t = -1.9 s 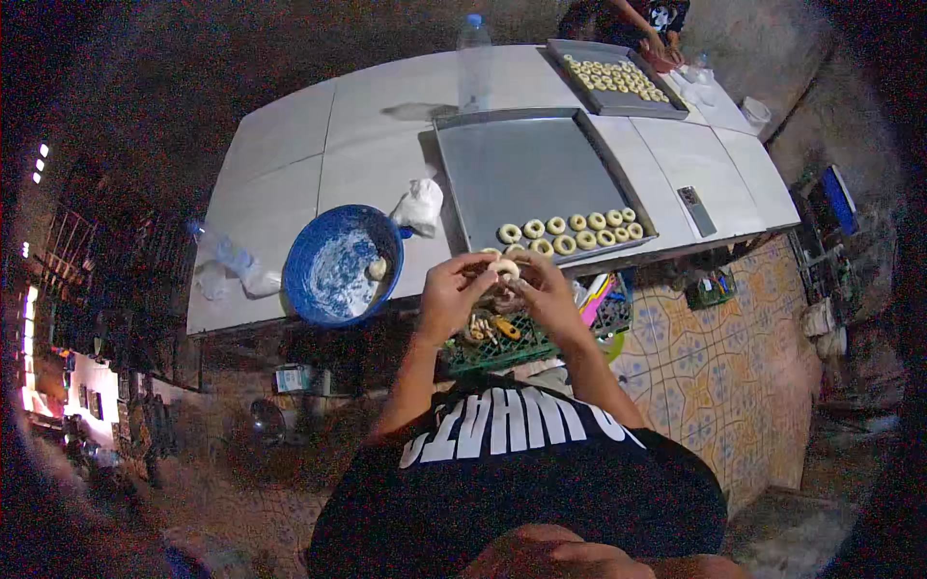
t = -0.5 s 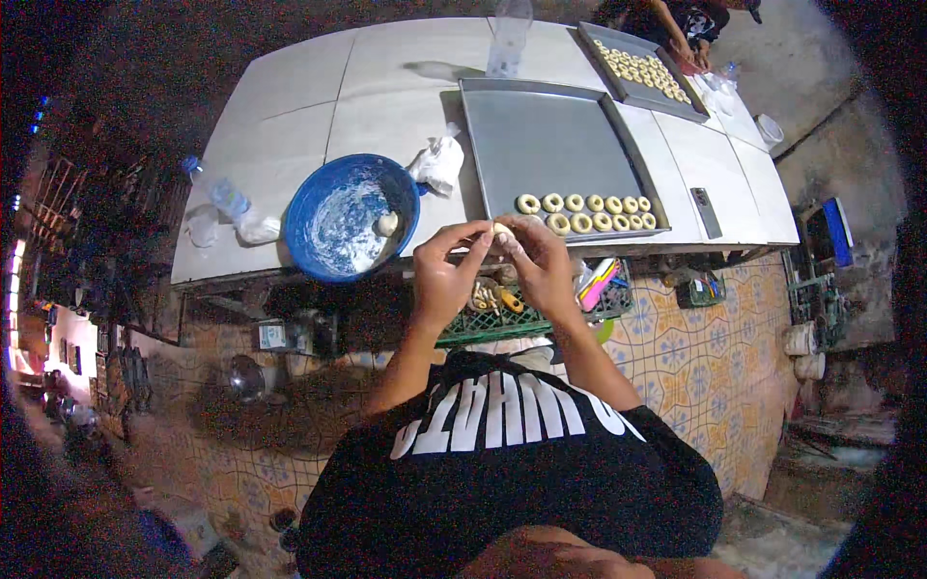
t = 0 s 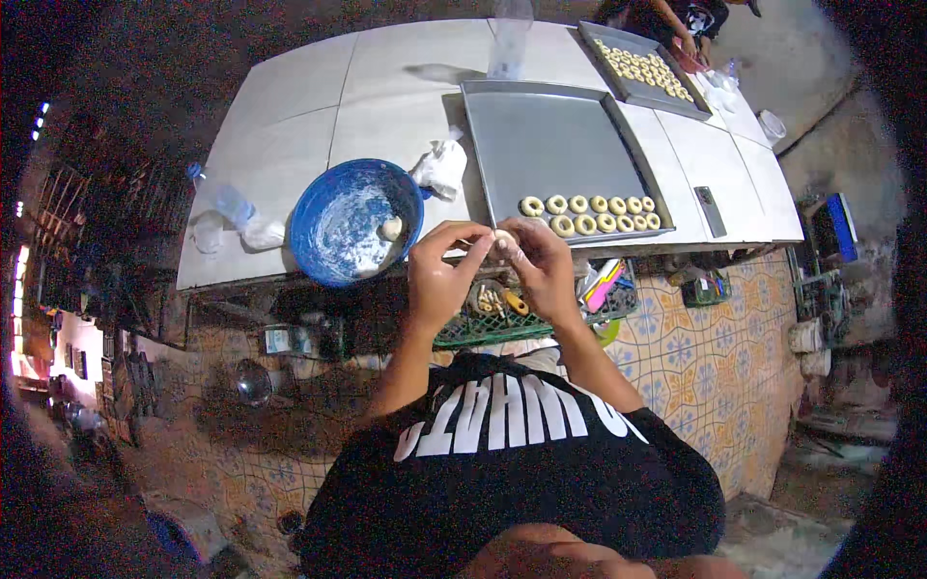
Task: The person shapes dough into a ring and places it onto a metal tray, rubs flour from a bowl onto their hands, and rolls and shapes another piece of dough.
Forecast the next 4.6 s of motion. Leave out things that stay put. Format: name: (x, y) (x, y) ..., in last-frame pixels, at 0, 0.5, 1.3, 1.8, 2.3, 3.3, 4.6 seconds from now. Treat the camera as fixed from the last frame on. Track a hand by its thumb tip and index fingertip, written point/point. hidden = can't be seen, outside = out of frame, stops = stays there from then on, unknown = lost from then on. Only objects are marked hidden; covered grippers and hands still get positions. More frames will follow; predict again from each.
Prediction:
dough ring: (501, 237) (508, 232) (530, 241) (526, 245) (524, 241) (521, 258) (465, 257)
left hand: (487, 240)/(484, 230) (496, 237)/(496, 224) (519, 249)/(518, 226) (513, 250)/(511, 234) (526, 260)/(515, 222) (485, 202)/(531, 187) (433, 210)/(486, 190)
right hand: (503, 245)/(499, 230) (513, 236)/(509, 218) (542, 248)/(532, 228) (532, 258)/(529, 237) (547, 244)/(543, 227) (517, 265)/(522, 231) (467, 286)/(456, 233)

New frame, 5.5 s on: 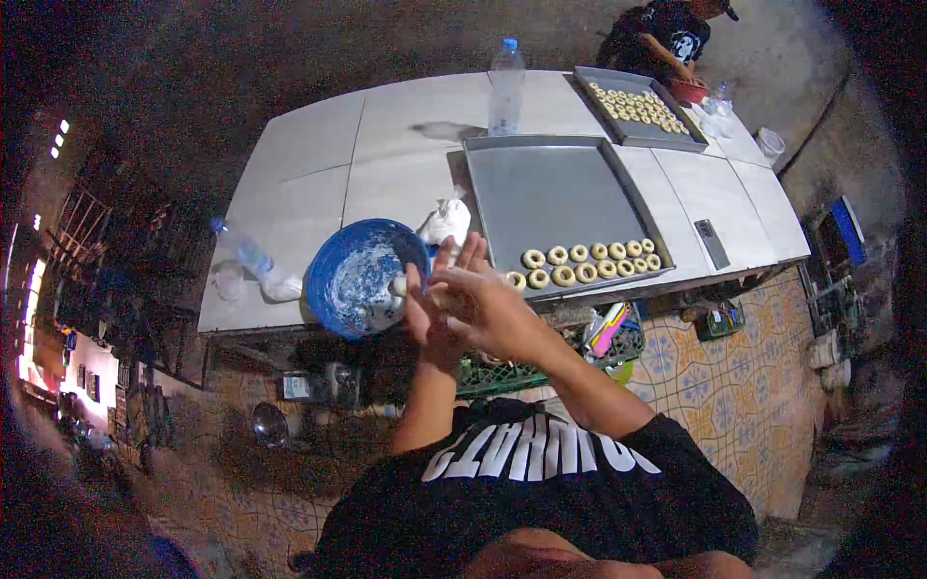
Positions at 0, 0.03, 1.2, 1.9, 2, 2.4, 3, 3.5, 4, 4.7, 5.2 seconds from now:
dough ring: (443, 297) (439, 296) (419, 289) (445, 293) (432, 288) (450, 289) (466, 302) (470, 305) (471, 317) hidden hidden
left hand: (405, 264)/(452, 236) (406, 264)/(453, 236) (390, 259)/(432, 222) (385, 263)/(423, 228) (390, 261)/(428, 229) (388, 270)/(426, 237) (420, 270)/(462, 240) (431, 268)/(475, 242) (437, 267)/(486, 243) (437, 273)/(488, 248) (443, 275)/(496, 253)
right hand: (449, 319)/(440, 278) (450, 319)/(441, 279) (432, 317)/(413, 275) (445, 312)/(430, 268) (439, 313)/(422, 269) (447, 321)/(429, 280) (464, 312)/(448, 279) (470, 317)/(452, 287) (484, 328)/(452, 294) (489, 315)/(466, 287) (497, 312)/(472, 283)

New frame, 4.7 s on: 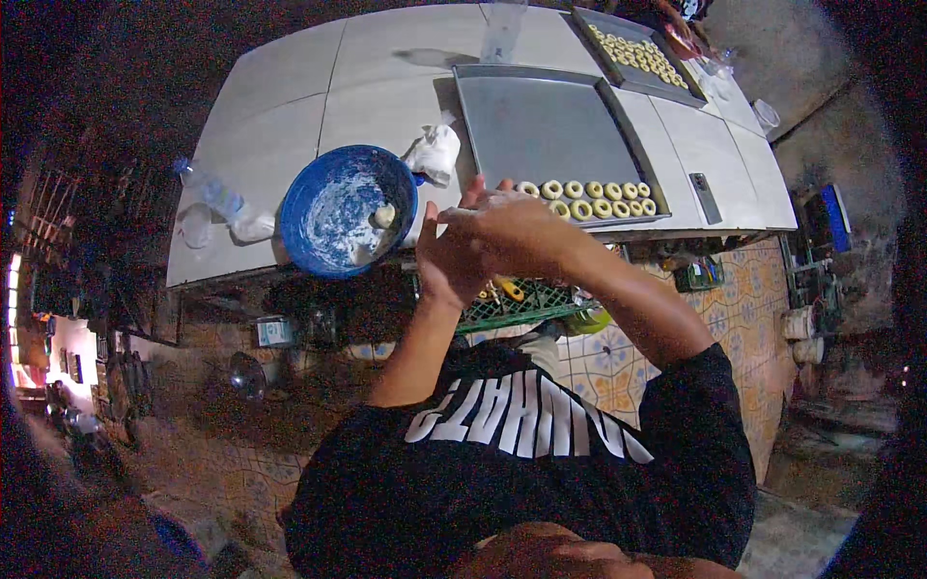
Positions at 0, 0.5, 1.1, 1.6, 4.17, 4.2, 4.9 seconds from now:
dough ring: hidden hidden hidden (546, 212) (532, 230) (531, 230) (522, 236)
left hand: (426, 201)/(484, 175) (433, 203)/(492, 180) (452, 202)/(502, 189) (527, 229)/(529, 207) (521, 252)/(515, 210) (521, 252)/(515, 210) (511, 247)/(509, 212)
right hand: (484, 247)/(460, 216) (493, 244)/(465, 212) (502, 236)/(485, 203) (556, 225)/(545, 194) (537, 236)/(539, 212) (537, 237)/(538, 213) (529, 262)/(530, 220)

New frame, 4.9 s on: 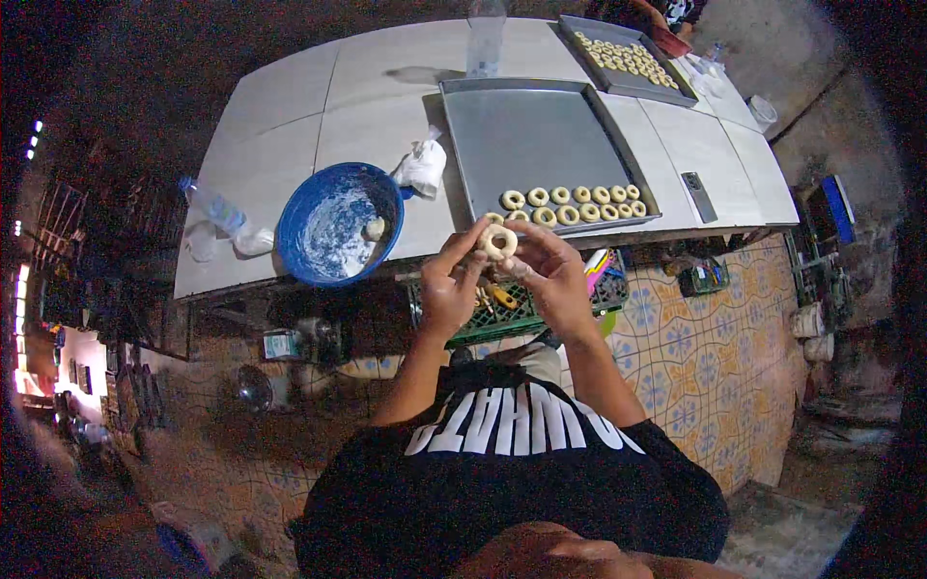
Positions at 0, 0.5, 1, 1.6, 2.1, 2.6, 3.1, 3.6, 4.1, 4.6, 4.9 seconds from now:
dough ring: (498, 242) (508, 242) (531, 232) (534, 214) (524, 210) (505, 198) (487, 199) stops
left hand: (488, 253)/(485, 220) (489, 254)/(490, 221) (524, 255)/(520, 223) (524, 214)/(520, 215) (519, 218)/(507, 207) (479, 209)/(475, 200) (465, 224)/(465, 217) (473, 227)/(472, 220) stops
right hand: (506, 267)/(507, 227) (508, 262)/(512, 229) (542, 243)/(531, 224) (544, 225)/(532, 203) (526, 228)/(519, 195) (507, 215)/(494, 187) (488, 211)/(474, 193) (488, 215)/(473, 198) (489, 218)/(482, 203) (491, 212)/(487, 201) (485, 217)/(488, 206)

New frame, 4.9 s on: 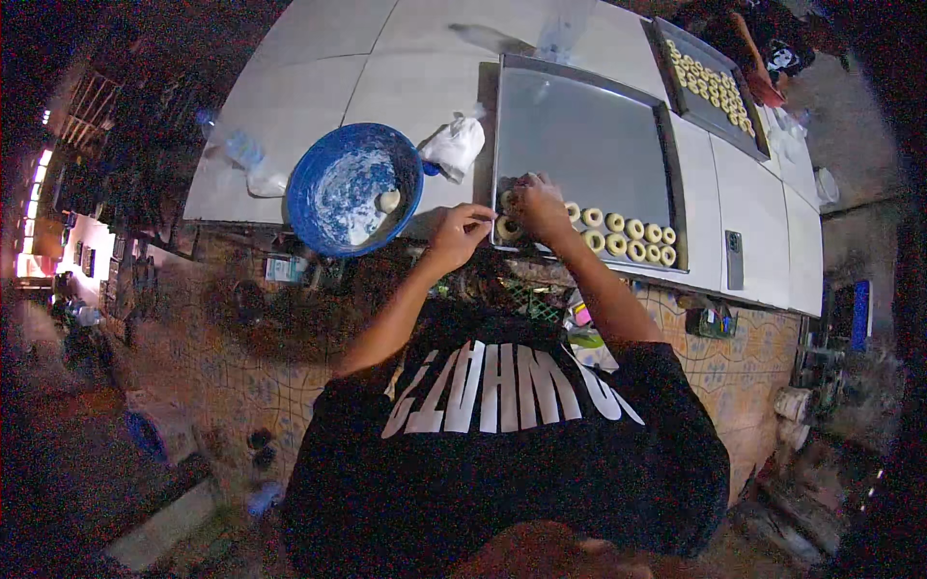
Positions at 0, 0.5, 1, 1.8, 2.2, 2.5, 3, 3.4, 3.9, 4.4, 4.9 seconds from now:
lump of dough: (388, 201) (388, 201) (388, 201) (388, 201) (390, 202) (385, 199) (376, 195) (371, 196) (362, 199) (396, 179) (350, 161)
left hand: (489, 225)/(492, 216) (510, 219)/(517, 204) (521, 216)/(524, 195) (489, 209)/(491, 196) (394, 201)/(394, 180) (399, 216)/(406, 197) (378, 167)/(382, 181) (386, 186)/(401, 166) (321, 170)/(342, 129) (400, 200)/(408, 158) (346, 151)/(357, 154)
right hand: (508, 212)/(514, 200) (564, 218)/(562, 198) (549, 223)/(537, 198) (535, 208)/(519, 179) (451, 198)/(441, 174) (426, 206)/(417, 186) (415, 202)/(414, 175) (402, 152)/(395, 149) (385, 160)/(370, 148) (454, 109)/(437, 99) (354, 179)/(359, 145)

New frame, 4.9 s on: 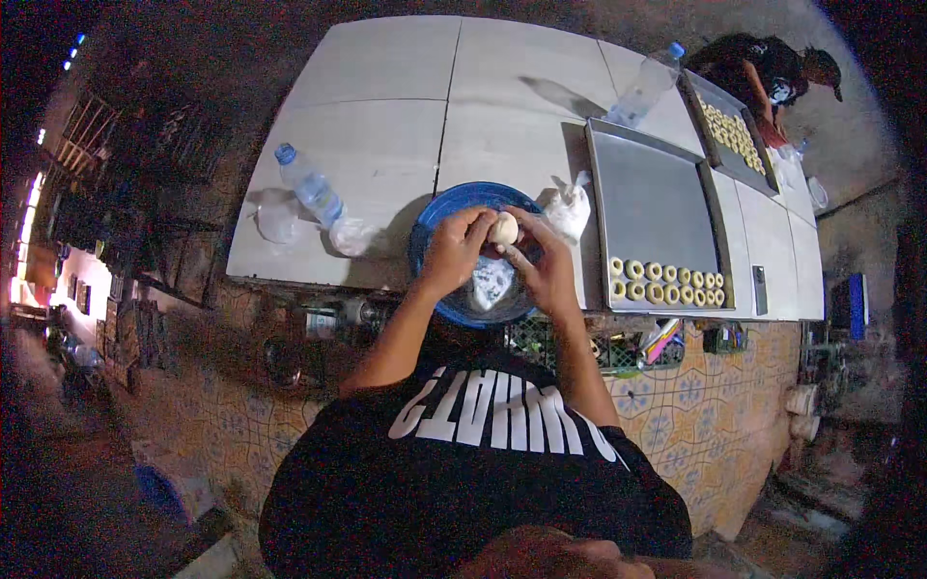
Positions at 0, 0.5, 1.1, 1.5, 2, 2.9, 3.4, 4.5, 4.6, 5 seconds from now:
lump of dough: (503, 229) (486, 237) (502, 247) (491, 247) (506, 248) (504, 246) (488, 239) (477, 233) (477, 241) (531, 236)
left hand: (492, 216)/(494, 217) (487, 232)/(485, 221) (505, 263)/(512, 230) (498, 258)/(499, 235) (506, 265)/(512, 231) (507, 261)/(508, 230) (501, 240)/(500, 230) (487, 239)/(489, 233) (484, 247)/(482, 240) (480, 265)/(483, 250)
right hand: (504, 247)/(509, 212) (491, 253)/(496, 223) (520, 248)/(513, 221) (513, 267)/(506, 238) (517, 245)/(512, 235) (517, 256)/(514, 257) (517, 261)/(513, 237) (503, 244)/(506, 232) (519, 236)/(521, 229) (524, 243)/(527, 233)

